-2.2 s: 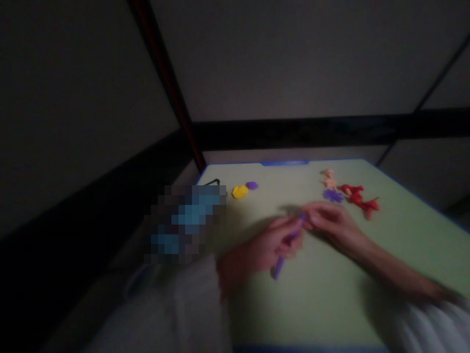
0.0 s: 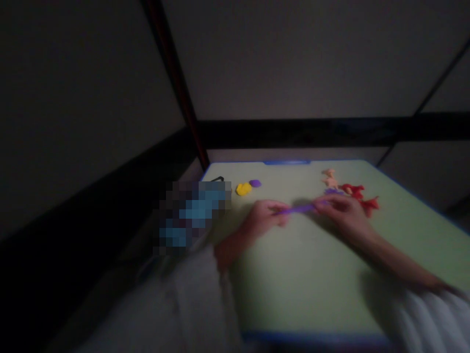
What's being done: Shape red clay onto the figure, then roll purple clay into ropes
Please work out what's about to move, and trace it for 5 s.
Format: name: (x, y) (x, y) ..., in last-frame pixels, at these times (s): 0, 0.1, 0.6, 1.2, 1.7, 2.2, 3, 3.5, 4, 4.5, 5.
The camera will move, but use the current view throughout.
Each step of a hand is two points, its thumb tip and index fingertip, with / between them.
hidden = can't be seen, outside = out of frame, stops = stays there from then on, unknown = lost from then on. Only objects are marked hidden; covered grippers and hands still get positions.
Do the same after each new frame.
purple clay rope: (297, 210) (297, 210) hidden hidden (291, 217) (289, 217) (290, 226) (290, 217) (280, 220) (280, 221) (283, 208)
left hand: (289, 218)/(290, 212) (285, 218)/(286, 211) (308, 242)/(298, 210) (307, 249)/(298, 213) (300, 239)/(291, 211) (294, 243)/(289, 214) (282, 240)/(289, 225) (277, 217)/(279, 219) (266, 198)/(259, 181) (288, 233)/(274, 235) (271, 226)/(268, 230)
right hand: (313, 204)/(314, 205) (312, 206)/(312, 207) (297, 230)/(289, 208) (297, 241)/(290, 212) (295, 238)/(288, 211) (296, 237)/(288, 214) (300, 235)/(289, 227) (306, 221)/(304, 226) (297, 217)/(299, 233) (281, 204)/(266, 203) (292, 204)/(289, 203)

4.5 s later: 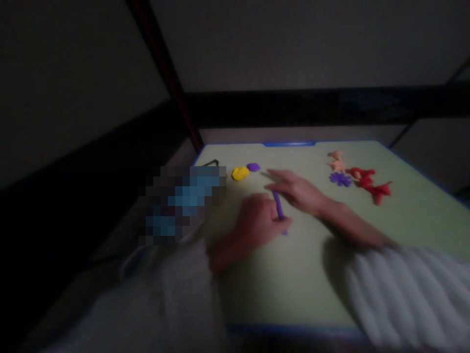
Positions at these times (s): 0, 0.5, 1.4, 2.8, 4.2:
purple clay rope: (280, 209) (283, 195) (281, 201) (276, 211) (281, 231)
left hand: (288, 221)/(272, 223) (270, 213)/(266, 218) (285, 222)/(279, 211) (272, 204)/(274, 206) (293, 223)/(291, 218)
right hand: (282, 190)/(265, 189) (293, 190)/(290, 189) (294, 189)/(286, 186) (282, 227)/(271, 193) (284, 224)/(272, 198)

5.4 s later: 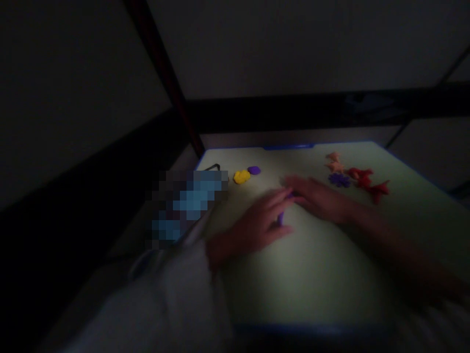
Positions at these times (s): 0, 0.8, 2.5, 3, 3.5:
purple clay rope: (282, 212) (282, 208) (297, 200) stops
left hand: (292, 233)/(297, 202) (277, 228)/(272, 226) (295, 235)/(291, 203) (275, 203)/(290, 180) (244, 180)/(277, 177)
right hand: (294, 201)/(283, 183) (295, 194)/(287, 193) (252, 288)/(234, 230) (262, 276)/(242, 219) (263, 263)/(243, 219)

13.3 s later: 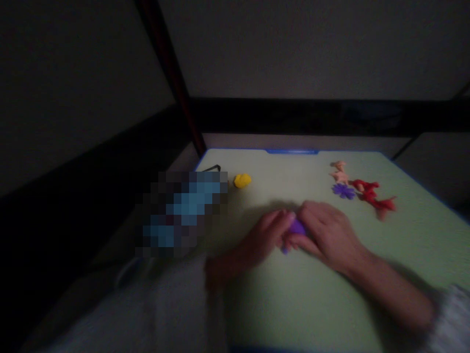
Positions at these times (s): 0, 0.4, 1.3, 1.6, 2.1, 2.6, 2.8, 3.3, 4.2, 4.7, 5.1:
left hand: (293, 216)/(294, 232) (294, 219)/(287, 241) (295, 232)/(297, 240) (300, 233)/(302, 239) (300, 234)/(298, 235) (298, 226)/(293, 241) (299, 231)/(298, 238) (298, 221)/(293, 238) (301, 231)/(295, 243) (294, 216)/(288, 234) (294, 220)/(286, 231)
right hand: (286, 241)/(297, 229) (287, 248)/(300, 235) (292, 241)/(282, 221) (294, 237)/(284, 225) (290, 241)/(284, 224) (292, 242)/(287, 225) (292, 240)/(288, 227) (296, 240)/(289, 227) (291, 240)/(288, 234) (291, 236)/(287, 225) (290, 232)/(298, 231)

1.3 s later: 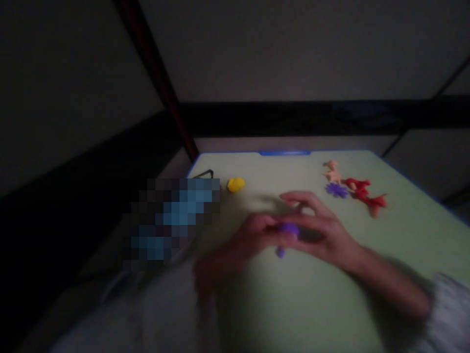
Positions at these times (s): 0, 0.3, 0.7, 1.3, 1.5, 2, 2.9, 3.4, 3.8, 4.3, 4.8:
small purple clay lump: (289, 230) (290, 232) (292, 233) (294, 232) (293, 233) (293, 231) (290, 229) (289, 228) (290, 226) (287, 215) (287, 218)
left hand: (290, 235)/(292, 243) (294, 236)/(297, 242) (295, 237)/(293, 238) (292, 229)/(288, 244) (294, 234)/(293, 241) (292, 224)/(288, 241) (295, 233)/(290, 246) (288, 218)/(283, 237) (288, 223)/(281, 235) (285, 218)/(279, 222) (278, 211)/(274, 228)
right hand: (286, 245)/(276, 225) (288, 241)/(278, 229) (284, 245)/(278, 228) (286, 246)/(281, 229) (286, 244)/(282, 231) (290, 244)/(283, 231) (285, 244)/(283, 238) (285, 240)/(281, 229) (284, 236)/(293, 233) (286, 225)/(289, 224) (290, 219)/(298, 229)

